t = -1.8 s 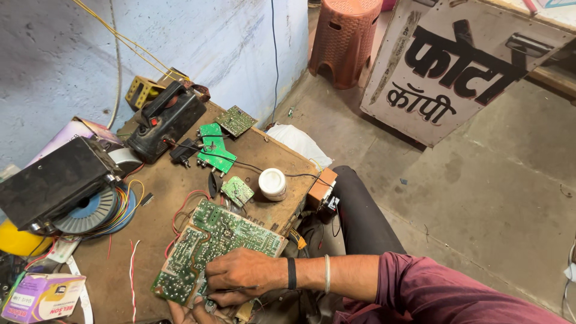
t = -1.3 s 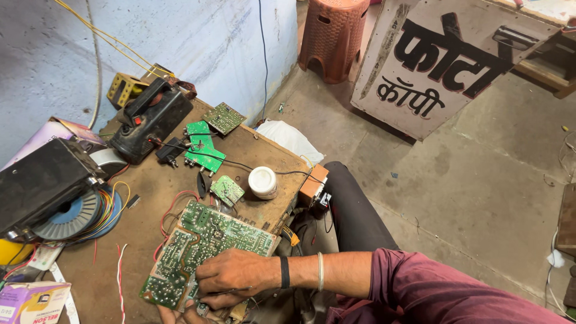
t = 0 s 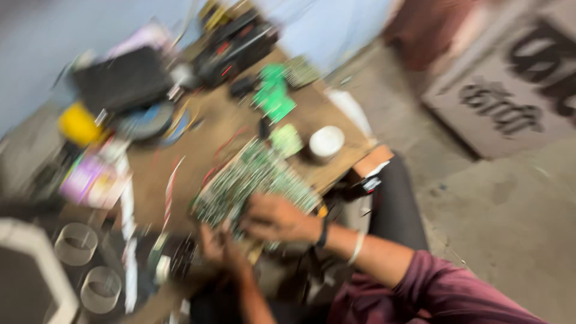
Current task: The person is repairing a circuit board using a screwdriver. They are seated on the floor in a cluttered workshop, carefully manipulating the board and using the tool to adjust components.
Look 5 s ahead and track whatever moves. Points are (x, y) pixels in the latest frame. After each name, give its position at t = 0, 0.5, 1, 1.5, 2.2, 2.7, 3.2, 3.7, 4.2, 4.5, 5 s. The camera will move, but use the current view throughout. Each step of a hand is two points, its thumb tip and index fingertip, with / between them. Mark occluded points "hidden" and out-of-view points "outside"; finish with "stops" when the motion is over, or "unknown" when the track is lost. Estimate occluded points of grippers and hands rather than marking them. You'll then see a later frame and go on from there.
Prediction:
large green circuit board: (252, 191) (246, 182) (248, 180) (248, 177) (247, 175) (244, 174) (245, 176) (245, 178) (247, 177) stops
left hand: (226, 223)/(209, 211) (221, 215)/(200, 203) (225, 213)/(201, 203) (224, 215)/(200, 204) (225, 217)/(201, 202) (223, 214)/(197, 202) (224, 213)/(199, 203) stops
right hand: (248, 228)/(249, 221) (238, 213)/(237, 208) (239, 214)/(237, 208) (239, 213)/(237, 208) (237, 221)/(235, 214) (235, 218)/(233, 212) (234, 219)/(236, 213) (233, 220)/(236, 214) (234, 218)/(237, 213) (234, 219)/(237, 213) (237, 223)/(240, 219)

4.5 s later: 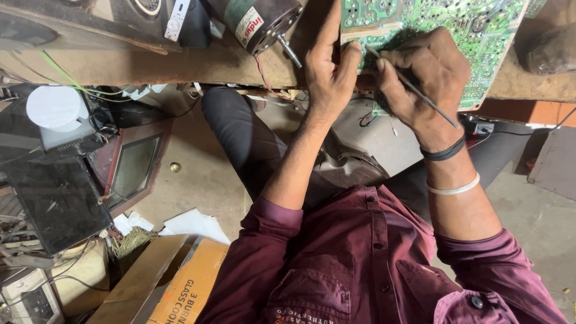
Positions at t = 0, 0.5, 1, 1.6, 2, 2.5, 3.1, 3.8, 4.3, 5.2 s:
large green circuit board: (429, 18) (428, 25) (411, 45) (422, 45) (411, 52) (387, 50) (394, 51) (397, 48) (396, 53) (394, 48)
thin metal screwdriver: (413, 87) hidden hidden hidden hidden (473, 176) (501, 158) (456, 163) (495, 147) (496, 116)
left hand: (354, 44)/(339, 4) (347, 47)/(334, 7) (354, 59)/(345, 18) (366, 55)/(358, 5) (353, 66)/(340, 33) (326, 59)/(306, 18) (336, 50)/(320, 15) (339, 47)/(321, 10) (337, 54)/(320, 13) (337, 56)/(321, 18)
right hand: (381, 61)/(392, 57) (375, 69)/(384, 69) (386, 94)/(399, 89) (390, 93)/(407, 94) (402, 102)/(409, 94) (447, 142)/(452, 142) (474, 124)/(476, 126) (423, 128)/(433, 121) (465, 105)/(467, 111) (485, 80)/(495, 83)

